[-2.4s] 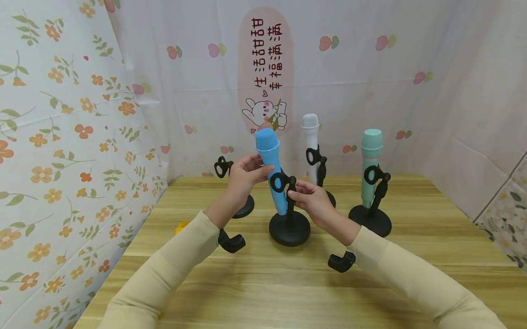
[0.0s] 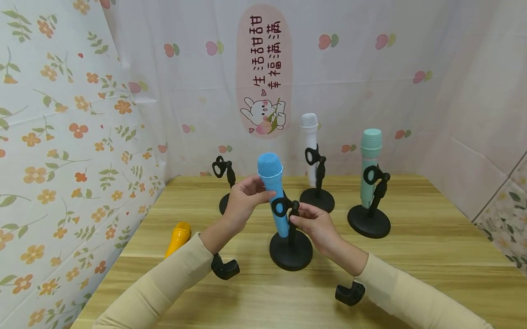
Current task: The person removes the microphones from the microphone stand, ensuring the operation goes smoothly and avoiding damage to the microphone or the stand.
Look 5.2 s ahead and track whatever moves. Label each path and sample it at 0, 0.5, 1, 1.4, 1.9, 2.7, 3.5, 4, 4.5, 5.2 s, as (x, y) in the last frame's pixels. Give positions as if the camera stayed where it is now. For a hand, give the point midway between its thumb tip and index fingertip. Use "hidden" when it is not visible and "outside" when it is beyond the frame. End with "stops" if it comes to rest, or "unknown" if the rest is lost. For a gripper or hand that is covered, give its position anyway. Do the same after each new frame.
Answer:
blue microphone: (276, 194) (274, 194) (274, 195) (275, 195) (274, 193) (274, 194) (271, 192) (266, 188) (264, 187) (249, 183)
left hand: (276, 185) (274, 185) (275, 187) (277, 187) (277, 187) (275, 186) (272, 183) (265, 178) (263, 178) (246, 171)

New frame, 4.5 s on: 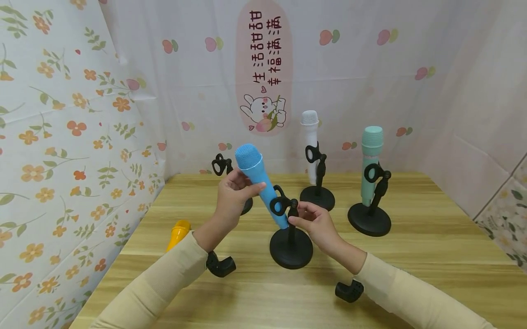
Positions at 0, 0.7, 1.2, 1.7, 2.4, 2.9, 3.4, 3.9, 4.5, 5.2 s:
blue microphone: (263, 186) (249, 182) (248, 187) (246, 202) (239, 219) (229, 233) (216, 245) (208, 255) (206, 259) (206, 263)
black microphone stand: (291, 230) (293, 229) (293, 230) (293, 229) (295, 223) (292, 209) (287, 197) (283, 188) (277, 182) (274, 180)
left hand: (262, 176) (246, 169) (245, 173) (245, 183) (242, 197) (231, 208) (220, 220) (216, 230) (214, 235) (212, 239)
right hand: (294, 214) (294, 213) (295, 214) (294, 213) (298, 205) (296, 192) (289, 179) (286, 169) (278, 164) (274, 162)

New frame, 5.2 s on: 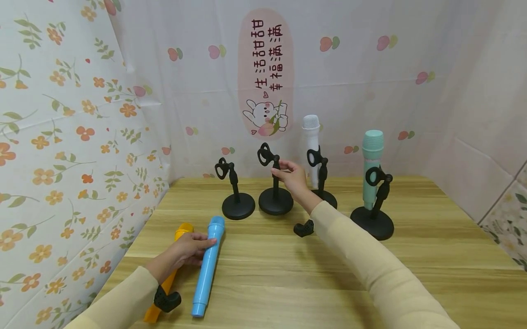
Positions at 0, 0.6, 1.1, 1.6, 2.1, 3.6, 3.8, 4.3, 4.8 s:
left hand: (214, 241) (218, 243) (218, 244) (218, 243) (217, 243) (215, 240) (214, 238) (213, 226) (225, 213)
right hand: (276, 166) (278, 166) (279, 166) (278, 169) (277, 169) (279, 170) (280, 171) (285, 174) (293, 176)

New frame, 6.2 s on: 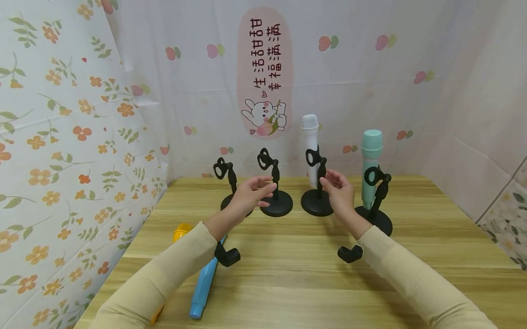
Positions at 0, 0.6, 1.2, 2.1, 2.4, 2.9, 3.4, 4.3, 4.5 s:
left hand: (278, 182) (295, 165) (307, 145) (311, 136) stops

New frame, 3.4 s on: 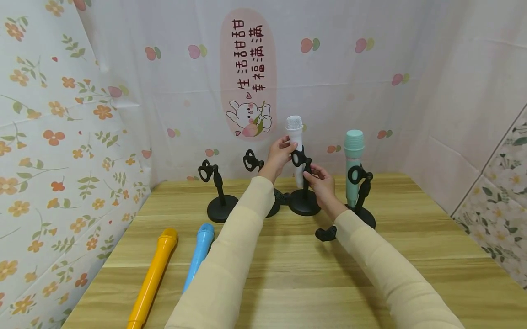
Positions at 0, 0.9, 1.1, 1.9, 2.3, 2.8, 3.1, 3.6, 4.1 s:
white microphone: (297, 152) (297, 152) (297, 152) (291, 157) (289, 161) (286, 168) (285, 173) (284, 180) (281, 187)
black microphone stand: (306, 186) (306, 188) (306, 189) (302, 196) (300, 201) (299, 207) (298, 214) (297, 222) (295, 229)
right hand: (309, 168) (311, 169) (311, 171) (307, 177) (306, 183) (305, 190) (304, 196) (303, 204) (301, 211)

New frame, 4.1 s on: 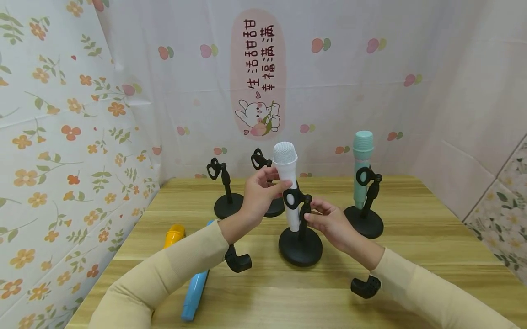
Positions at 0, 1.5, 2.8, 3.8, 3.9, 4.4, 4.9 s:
white microphone: (289, 186) (285, 196) stops
black microphone stand: (302, 228) (299, 238) stops
left hand: (290, 176) (285, 187) stops
right hand: (309, 211) (305, 220) stops

